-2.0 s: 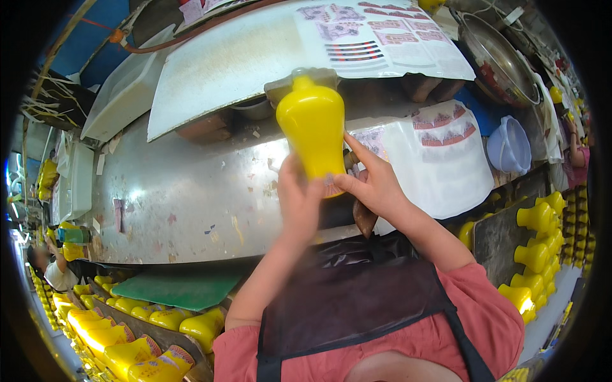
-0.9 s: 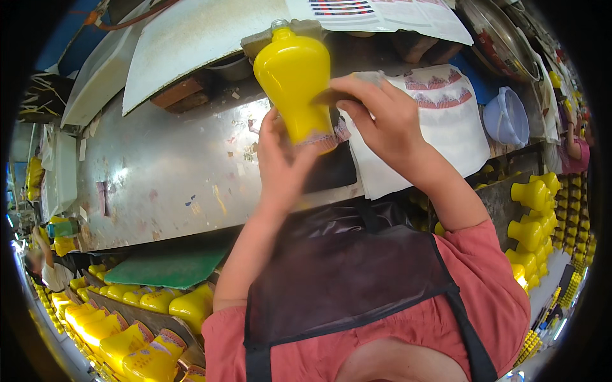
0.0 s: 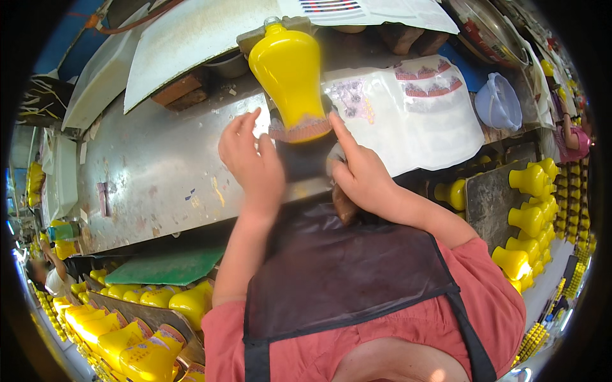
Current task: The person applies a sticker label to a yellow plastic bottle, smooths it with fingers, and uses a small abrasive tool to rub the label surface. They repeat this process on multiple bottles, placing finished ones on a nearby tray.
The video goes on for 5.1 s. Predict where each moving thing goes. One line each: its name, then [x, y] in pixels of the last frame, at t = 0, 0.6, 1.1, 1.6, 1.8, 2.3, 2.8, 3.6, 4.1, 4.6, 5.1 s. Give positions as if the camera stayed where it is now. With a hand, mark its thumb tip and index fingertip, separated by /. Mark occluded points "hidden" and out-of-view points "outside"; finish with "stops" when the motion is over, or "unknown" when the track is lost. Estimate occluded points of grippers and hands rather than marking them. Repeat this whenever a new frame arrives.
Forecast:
flat brown scraper: [344, 205] [351, 197] [328, 104] [326, 103] [326, 103] [324, 102] [329, 128] [335, 168] [334, 171] [337, 169] [357, 166]
left hand: [264, 134]/[252, 108] [317, 162]/[289, 128] [316, 165]/[288, 128] [310, 164]/[284, 131] [308, 165]/[276, 131] [320, 165]/[285, 128] [311, 162]/[285, 131] [316, 159]/[285, 122] [312, 157]/[279, 123] [313, 142]/[300, 114] [307, 132]/[302, 81]
right hand: [336, 164]/[336, 116] [337, 157]/[332, 112] [336, 109]/[332, 87] [296, 132]/[279, 119] [314, 113]/[295, 98] [334, 104]/[334, 83] [324, 160]/[296, 136] [318, 134]/[324, 79] [301, 137]/[326, 75] [301, 136]/[326, 70] [321, 141]/[321, 75]

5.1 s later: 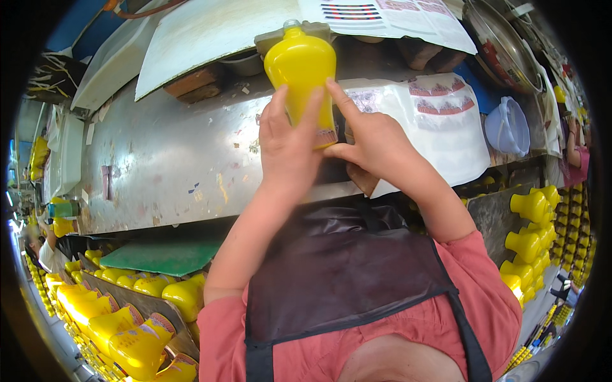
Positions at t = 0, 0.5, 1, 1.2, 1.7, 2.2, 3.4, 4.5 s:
flat brown scraper: [362, 178] [371, 170] [356, 178] [353, 179] [353, 202] [367, 182] [357, 176] [356, 177]
left hand: [316, 138]/[316, 88] [322, 143]/[285, 92] [317, 137]/[278, 97] [318, 136]/[279, 97] [319, 140]/[300, 96] [315, 146]/[284, 98] [305, 128]/[277, 94] [306, 127]/[274, 96]
right hand: [329, 149]/[335, 84] [338, 129]/[340, 131] [338, 127]/[343, 131] [337, 128]/[341, 131] [347, 165]/[334, 128] [351, 134]/[346, 106] [330, 128]/[322, 108] [327, 128]/[322, 108]

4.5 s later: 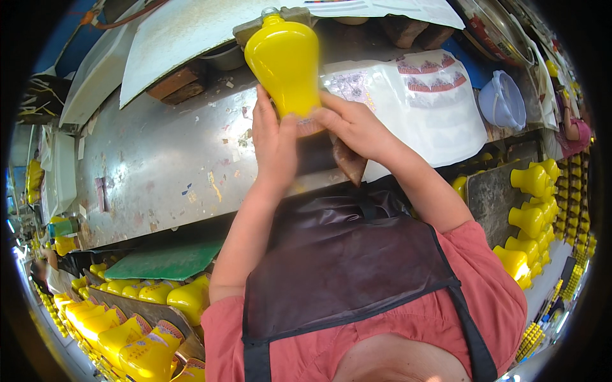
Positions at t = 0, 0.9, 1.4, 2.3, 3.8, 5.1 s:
flat brown scraper: [350, 161] [351, 162] [351, 111] [352, 154] [350, 137] [331, 92]
left hand: [293, 115]/[258, 86] [295, 123]/[265, 89] [309, 129]/[265, 88] [298, 118]/[264, 86] [316, 130]/[266, 86] [314, 131]/[272, 80]
right hand: [316, 114]/[309, 95] [316, 119]/[308, 94] [351, 84]/[335, 84] [322, 110]/[315, 91] [336, 92]/[322, 93] [342, 101]/[341, 81]

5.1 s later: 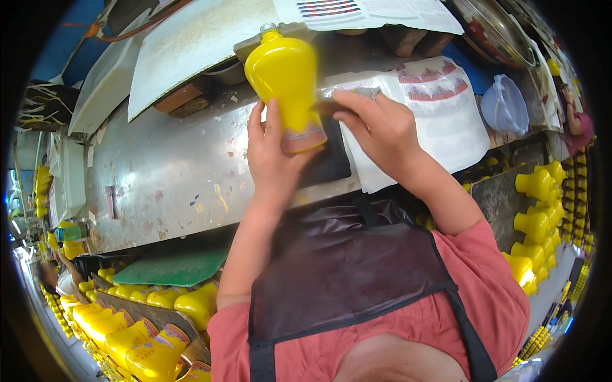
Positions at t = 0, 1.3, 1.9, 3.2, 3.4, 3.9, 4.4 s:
flat brown scraper: [330, 107] [329, 146] [342, 175] [348, 178] [351, 177] [312, 111] [305, 133]
left hand: [316, 144]/[273, 96] [308, 140]/[271, 97] [304, 132]/[265, 102] [295, 133]/[269, 103] [302, 139]/[274, 103] [312, 152]/[270, 103] [318, 144]/[282, 101]
right hand: [341, 115]/[339, 96] [337, 143]/[333, 124] [312, 134]/[311, 110] [314, 136]/[311, 106] [313, 138]/[310, 107] [320, 114]/[316, 99] [321, 136]/[312, 120]

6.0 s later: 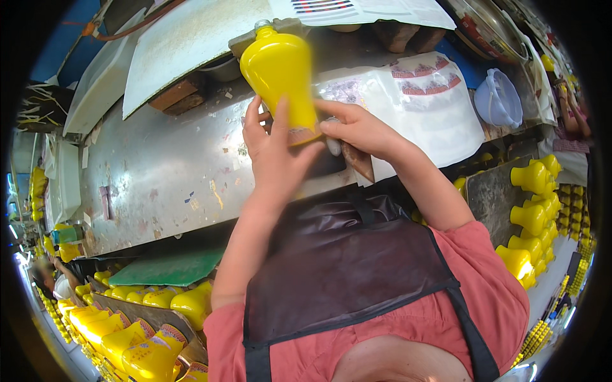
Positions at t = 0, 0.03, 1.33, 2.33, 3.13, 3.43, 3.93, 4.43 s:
flat brown scraper: [358, 160] [358, 162] hidden hidden [311, 97] [301, 144] hidden hidden
left hand: [308, 141]/[274, 97] [307, 140]/[275, 96] [294, 127]/[255, 98] [288, 133]/[259, 96] [290, 137]/[256, 101] [293, 135]/[258, 101] [284, 131]/[263, 103] [299, 138]/[272, 104]
right hand: [324, 129]/[308, 104] [325, 130]/[307, 103] [298, 129]/[298, 104] [303, 123]/[304, 110] [316, 104]/[321, 87] [309, 152]/[317, 146] [289, 163]/[285, 157] [313, 127]/[316, 109]

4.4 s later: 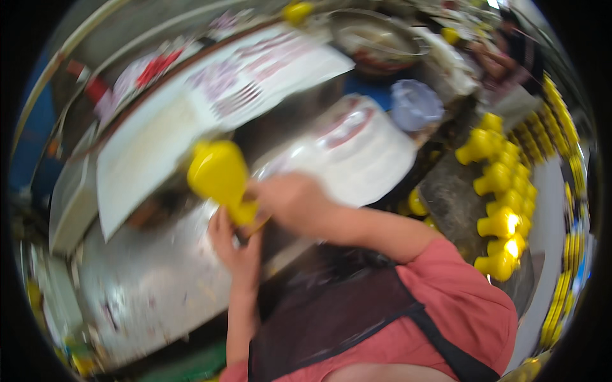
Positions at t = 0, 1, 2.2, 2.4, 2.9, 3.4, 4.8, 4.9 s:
flat brown scraper: hidden [247, 214] [284, 217] [269, 231] [273, 227] [282, 223] [262, 217] [254, 203]
pink patterned label strip: hidden [252, 224] [253, 221] [252, 216] [246, 226] [249, 225] [238, 229] [236, 229]
left hand: [256, 225]/[224, 205] [258, 224]/[225, 200] [257, 225]/[221, 195] [256, 222]/[224, 190] [254, 219]/[213, 193] [255, 222]/[221, 193] [251, 229]/[202, 200] [246, 230]/[198, 202]
right hand: [260, 215]/[256, 201] [261, 210]/[251, 203] [281, 204]/[278, 193] [276, 219]/[272, 206] [277, 216]/[274, 203] [281, 209]/[279, 198] [264, 203]/[255, 191] [258, 194]/[249, 181]

